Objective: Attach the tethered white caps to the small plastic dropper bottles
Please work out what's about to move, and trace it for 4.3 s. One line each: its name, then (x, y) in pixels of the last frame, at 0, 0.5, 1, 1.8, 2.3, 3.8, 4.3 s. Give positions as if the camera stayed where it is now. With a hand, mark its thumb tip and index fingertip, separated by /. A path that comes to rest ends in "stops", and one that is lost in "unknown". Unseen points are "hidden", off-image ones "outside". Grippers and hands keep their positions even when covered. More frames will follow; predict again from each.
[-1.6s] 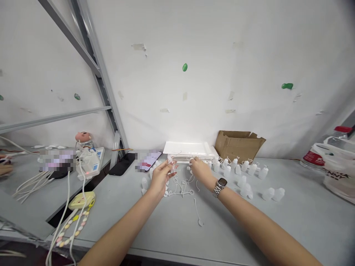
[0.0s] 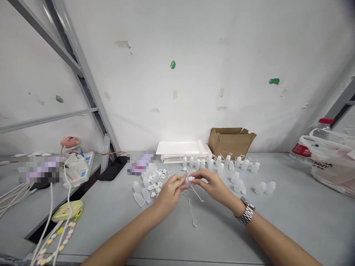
white tethered cap: (191, 179) (189, 180) (190, 179) (190, 180) (187, 174) (179, 174) (178, 176)
left hand: (183, 185)/(191, 174) (183, 186)/(190, 171) (184, 186)/(189, 170) (183, 186)/(188, 169) (180, 179)/(185, 169) (170, 168)/(171, 166) (172, 170)/(175, 169)
right hand: (192, 179)/(190, 177) (193, 179)/(196, 186) (193, 177)/(195, 184) (193, 181)/(192, 186) (195, 168)/(203, 185) (189, 183)/(192, 184) (189, 186)/(190, 188)

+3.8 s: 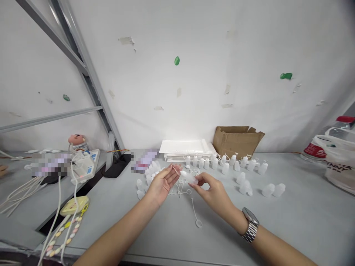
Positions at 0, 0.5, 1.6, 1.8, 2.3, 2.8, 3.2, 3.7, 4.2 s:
small translucent dropper bottle: (190, 179) (189, 181) (188, 182) stops
left hand: (173, 166)/(174, 165) (175, 169)/(178, 168) (176, 169)/(179, 167) (176, 168)/(179, 167) (177, 170)/(180, 168) (176, 167)/(180, 168) (179, 170)/(184, 171) (174, 164)/(179, 165) (179, 168)/(183, 169)
right hand: (192, 183)/(196, 184) (192, 186)/(194, 188) (191, 187)/(194, 191) (188, 188)/(192, 193) (184, 187)/(190, 194) (187, 188)/(190, 192) (186, 189)/(190, 196) (186, 184)/(190, 190) (187, 186)/(192, 192)

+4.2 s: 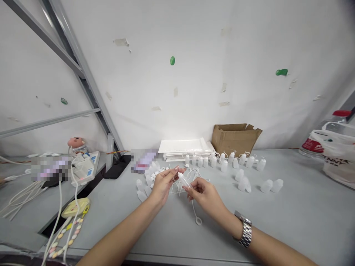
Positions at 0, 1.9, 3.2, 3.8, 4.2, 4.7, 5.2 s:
small translucent dropper bottle: (277, 185) hidden (190, 181) stops
left hand: (178, 168)/(181, 169) (180, 172)/(178, 167) (182, 174)/(184, 171) (183, 173)/(187, 172) (187, 174)/(192, 173) (185, 173)/(191, 175) (189, 176)/(194, 177)
right hand: (185, 185)/(191, 191) (275, 168)/(279, 174) (189, 184)/(188, 186) (191, 184)/(190, 181) (192, 186)/(187, 180) (190, 185)/(195, 197) (192, 184)/(192, 191)

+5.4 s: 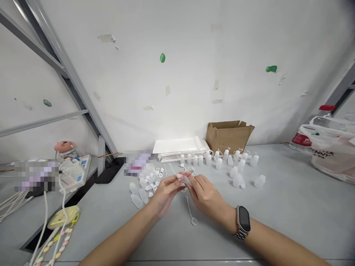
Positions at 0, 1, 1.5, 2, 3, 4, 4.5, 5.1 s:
small translucent dropper bottle: (187, 181) (185, 185) (188, 179) (184, 183) (189, 171) (189, 173) (188, 173) (184, 177)
white tethered cap: hidden hidden hidden hidden hidden (167, 171) (165, 164) (177, 174)
left hand: (183, 178)/(189, 176) (181, 180)/(186, 184) (179, 176)/(184, 174) (180, 175)/(189, 187) (167, 167)/(168, 165) (167, 173)/(169, 169) (168, 162)/(169, 162) (182, 177)/(184, 173)
right hand: (189, 186)/(183, 181) (186, 186)/(189, 198) (187, 185)/(184, 183) (187, 186)/(189, 198) (191, 177)/(187, 183) (191, 176)/(186, 183) (190, 175)/(185, 183) (187, 183)/(188, 191)

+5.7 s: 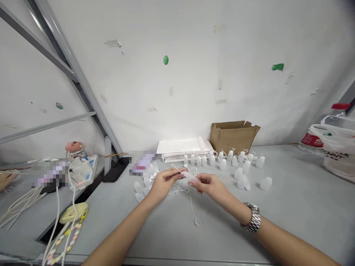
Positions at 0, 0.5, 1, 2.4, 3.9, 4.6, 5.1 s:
small translucent dropper bottle: (192, 180) (188, 180) (192, 175) (189, 181) (185, 180) (186, 183) (189, 177)
white tethered cap: (184, 174) (181, 173) (175, 178) (183, 177) (182, 177) (182, 180) (183, 170)
left hand: (182, 175)/(186, 170) (179, 171)/(181, 165) (176, 175)/(178, 170) (189, 180)/(189, 173) (179, 172)/(185, 169) (182, 176)/(187, 186) (176, 168)/(184, 174)
right hand: (190, 181)/(196, 189) (187, 183)/(194, 194) (190, 177)/(192, 184) (190, 185)/(189, 184) (188, 182)/(188, 191) (188, 183)/(188, 192) (194, 175)/(192, 189)

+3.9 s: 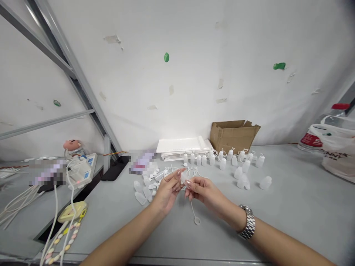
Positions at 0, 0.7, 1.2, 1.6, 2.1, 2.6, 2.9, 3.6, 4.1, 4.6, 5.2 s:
small translucent dropper bottle: (185, 179) (186, 182) (190, 176) (187, 181) (186, 182) (187, 182) (187, 180) (189, 181) (188, 180) (189, 180) (191, 171)
white tethered cap: (183, 176) (183, 179) (183, 169) (183, 176) (182, 177) (184, 177) (181, 176) (184, 179) (182, 176) (184, 176) (185, 166)
left hand: (180, 171)/(186, 169) (183, 175)/(187, 185) (176, 167)/(184, 173) (182, 172)/(188, 172) (181, 171)/(187, 174) (184, 175)/(187, 176) (185, 178)/(186, 176) (183, 173)/(190, 172) (181, 173)/(188, 169) (184, 176)/(189, 172) (176, 173)/(172, 164)
right hand: (188, 181)/(188, 190) (189, 182)/(188, 192) (194, 174)/(192, 188) (191, 180)/(189, 192) (190, 178)/(188, 192) (191, 179)/(189, 192) (191, 176)/(189, 193) (187, 182)/(186, 189) (190, 179)/(188, 192) (191, 179)/(189, 192) (194, 174)/(191, 181)

